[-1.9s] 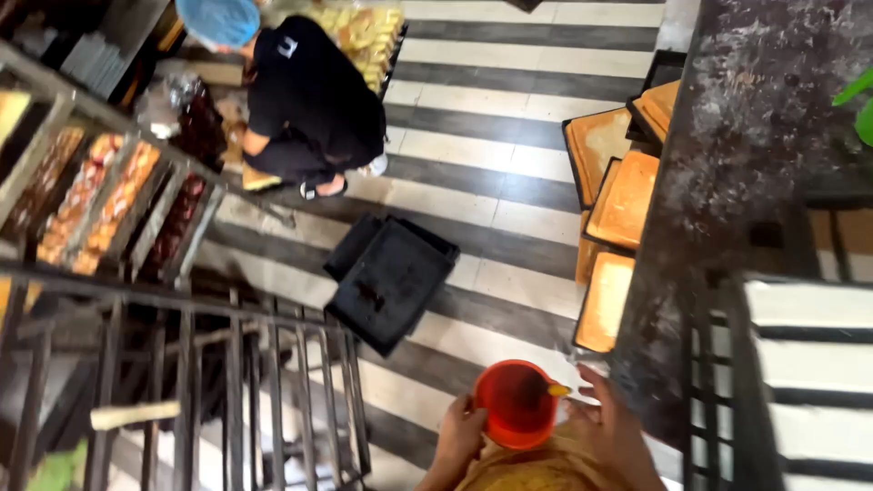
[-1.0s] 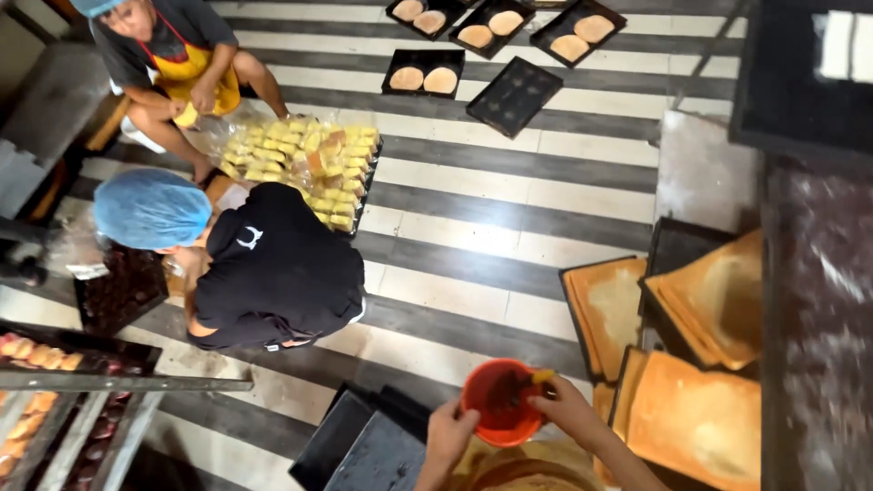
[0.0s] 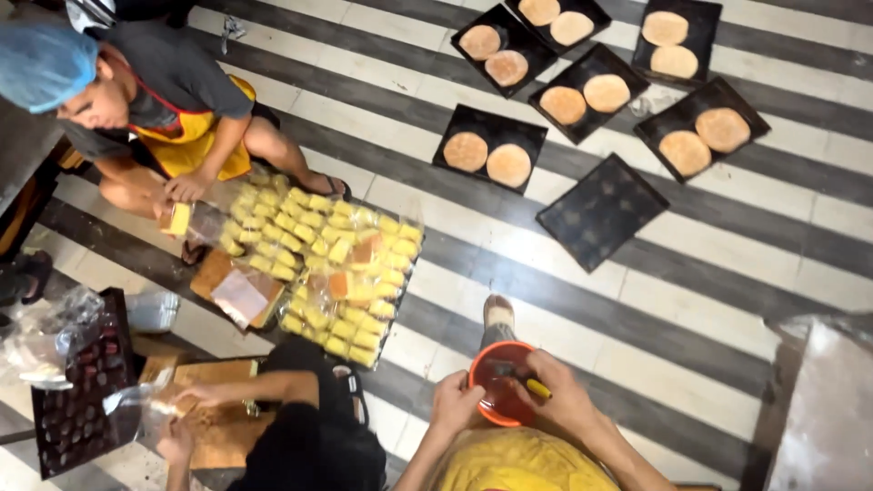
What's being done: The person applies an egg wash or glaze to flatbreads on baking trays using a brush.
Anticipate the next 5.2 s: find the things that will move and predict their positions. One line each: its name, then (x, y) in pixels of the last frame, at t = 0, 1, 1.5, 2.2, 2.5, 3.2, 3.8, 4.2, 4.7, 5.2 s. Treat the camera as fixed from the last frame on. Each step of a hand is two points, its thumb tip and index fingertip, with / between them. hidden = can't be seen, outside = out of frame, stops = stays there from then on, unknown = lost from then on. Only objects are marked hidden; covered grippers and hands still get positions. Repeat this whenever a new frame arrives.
orange plastic mug with spout: (505, 383) outside outside outside outside outside stops
brush with yellow handle: (520, 378) outside outside outside outside (486, 25) (481, 18) (476, 20) (462, 30) (485, 42)
left hand: (478, 389)/(480, 387) outside/(387, 2) outside outside outside outside stops
right hand: (514, 389)/(523, 377) outside outside outside outside (483, 23)/(484, 26) (480, 18)/(480, 18) (469, 22)/(471, 21) (459, 30)/(460, 31) (486, 44)/(486, 42)

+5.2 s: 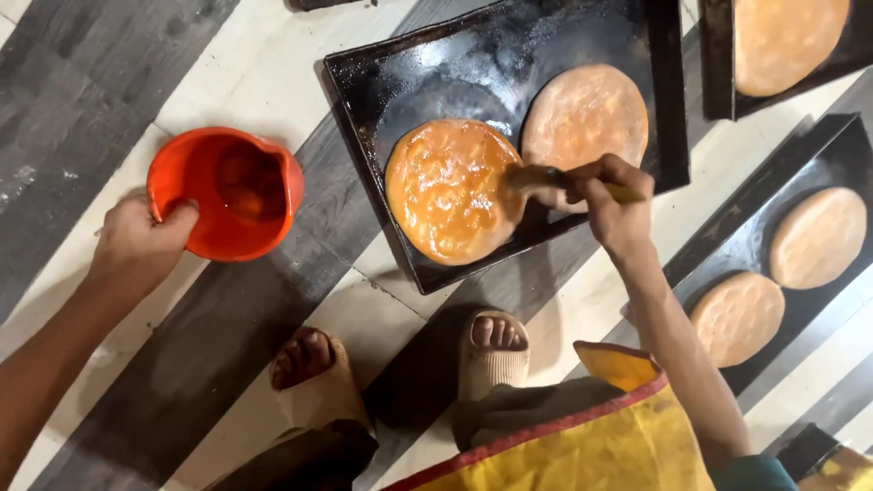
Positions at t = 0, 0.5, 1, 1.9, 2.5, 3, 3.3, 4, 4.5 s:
brush with yellow handle: (570, 181) (561, 194) (479, 218) (439, 225) (464, 215) (498, 149) (470, 154) (545, 233) (662, 124)
left hand: (193, 205)/(181, 207) (190, 205)/(178, 207) (193, 207)/(188, 232) (190, 202)/(183, 227) (187, 198)/(173, 218) (190, 196)/(184, 228) (191, 193)/(181, 219) (189, 193)/(174, 219) (188, 189)/(174, 200)
right hand: (588, 180)/(572, 177) (578, 190)/(566, 188) (492, 208)/(485, 209) (465, 222)/(453, 217) (484, 219)/(470, 210) (497, 175)/(482, 173) (478, 177)/(461, 177) (555, 241)/(537, 242) (677, 125)/(658, 127)

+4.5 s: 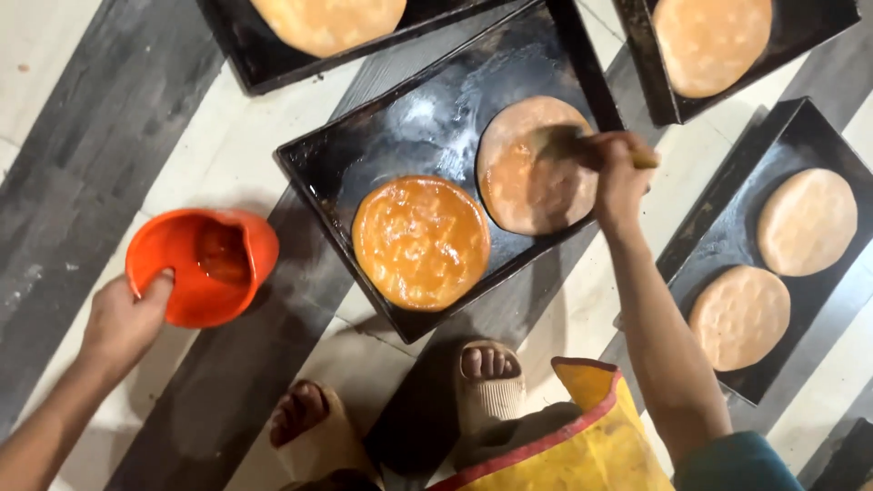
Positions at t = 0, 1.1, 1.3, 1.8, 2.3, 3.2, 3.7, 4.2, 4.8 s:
brush with yellow handle: (592, 149) (627, 176) (568, 219) (631, 184) (628, 149) (562, 190) (554, 164) (560, 151) (582, 208)
left hand: (167, 272)/(159, 283) (166, 274)/(159, 289) (168, 274)/(158, 294) (168, 275)/(164, 302) (169, 276)/(168, 295) (170, 277)/(164, 288) (168, 275)/(163, 290) (169, 279)/(164, 299) (171, 275)/(172, 303)
right hand: (605, 148)/(589, 151) (643, 179)/(623, 172) (588, 218)/(572, 217) (647, 180)/(624, 183) (631, 155)/(617, 156) (570, 202)/(551, 209) (560, 197)/(552, 201) (563, 172)/(549, 174) (602, 199)/(594, 201)

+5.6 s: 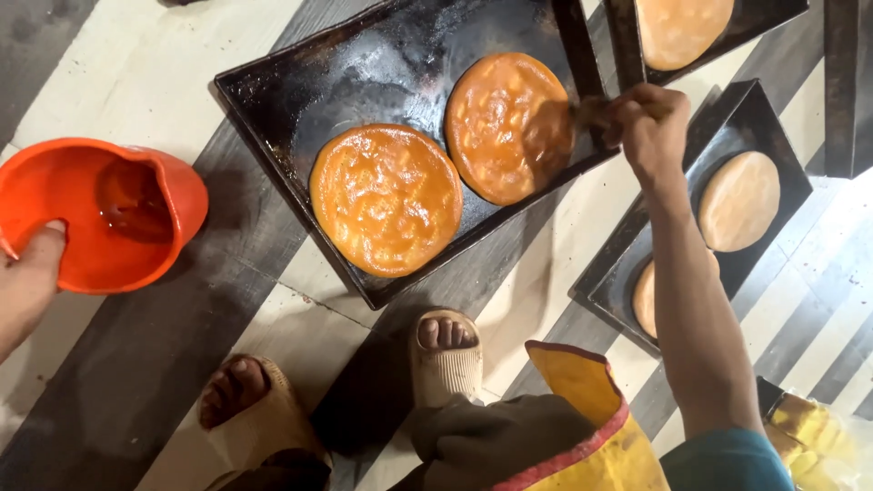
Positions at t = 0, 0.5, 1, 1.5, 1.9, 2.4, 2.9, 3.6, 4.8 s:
orange plastic mug with spout: (98, 214) (99, 213) (105, 215) (104, 211) (104, 211) (102, 213) (110, 211) hidden (636, 278)
brush with yellow handle: (617, 115) (597, 147) (553, 183) (589, 160) (542, 183) (577, 145) (577, 63) (647, 339) (672, 297)
left hand: (53, 225)/(67, 230) (60, 234)/(69, 237) (64, 223)/(74, 243) (62, 224)/(68, 224) (65, 224)/(68, 227) (59, 224)/(77, 233) (63, 230)/(68, 255) unknown
right hand: (622, 115)/(604, 118) (607, 152)/(587, 154) (578, 173)/(560, 181) (609, 155)/(598, 156) (545, 183)/(540, 191) (585, 138)/(574, 144) (591, 56)/(573, 64) (642, 349)/(628, 347) (669, 297)/(657, 289)

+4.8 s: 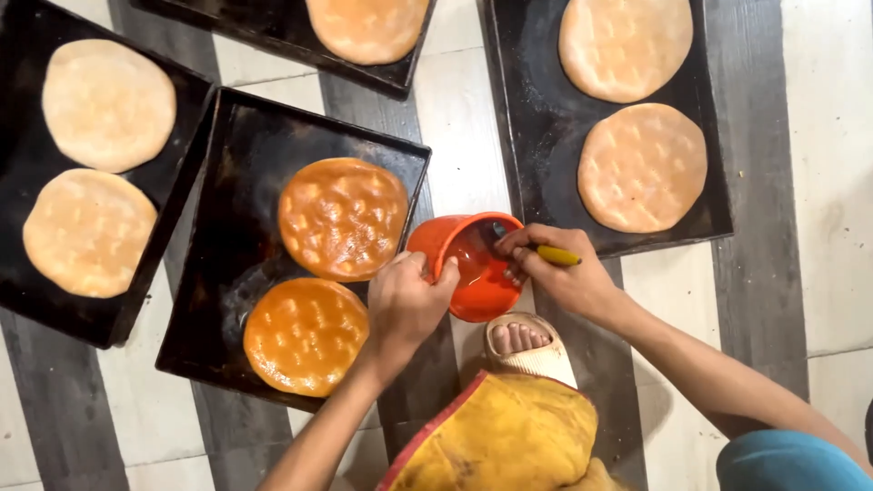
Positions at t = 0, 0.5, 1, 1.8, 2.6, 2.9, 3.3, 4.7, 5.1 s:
brush with yellow handle: (525, 247) (669, 192) (708, 117) (721, 184) (738, 180) (749, 124) (754, 101) (632, 176) (673, 210)
left hand: (451, 259)/(426, 278) (443, 260)/(428, 286) (450, 279)/(451, 285) (458, 271)/(458, 274) (459, 266)/(457, 272) (458, 268)/(454, 276) (458, 268)/(454, 277) (459, 266)/(451, 279) (459, 267)/(452, 284)
right hand: (521, 250)/(507, 252) (680, 205)/(668, 196) (696, 128)/(693, 121) (714, 178)/(706, 176) (737, 180)/(729, 175) (747, 132)/(733, 127) (752, 111)/(738, 108) (646, 182)/(638, 183) (682, 228)/(669, 229)

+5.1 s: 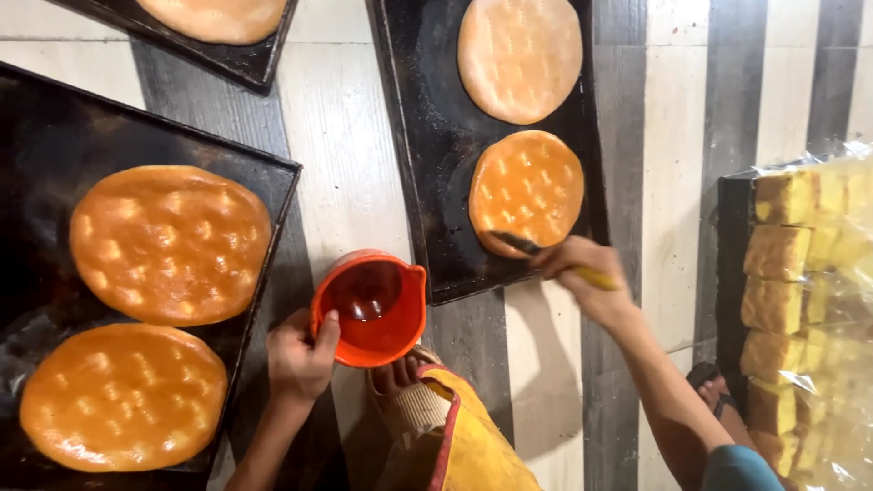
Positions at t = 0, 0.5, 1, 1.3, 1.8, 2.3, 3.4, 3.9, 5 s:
orange plastic mug with spout: (368, 308) (374, 291) (372, 262) (380, 267) (381, 263) (384, 258) (387, 253) stops
brush with yellow handle: (552, 258) (412, 291) (531, 232) (547, 68) outside (526, 71) (590, 58) (577, 91) (584, 13)
left hand: (334, 313)/(327, 331) (350, 305)/(337, 314) (340, 281)/(328, 303) (344, 281)/(344, 289) (341, 276)/(346, 267) (345, 270)/(351, 260) (349, 265)/(354, 265) (350, 267)/(355, 256) (353, 257)/(358, 248)
right hand: (559, 276)/(548, 277) (423, 308)/(410, 301) (562, 236)/(552, 235) (581, 65)/(571, 58) outside (560, 69)/(557, 62) (600, 56)/(584, 56) (583, 112)/(568, 110) (600, 13)/(586, 9)

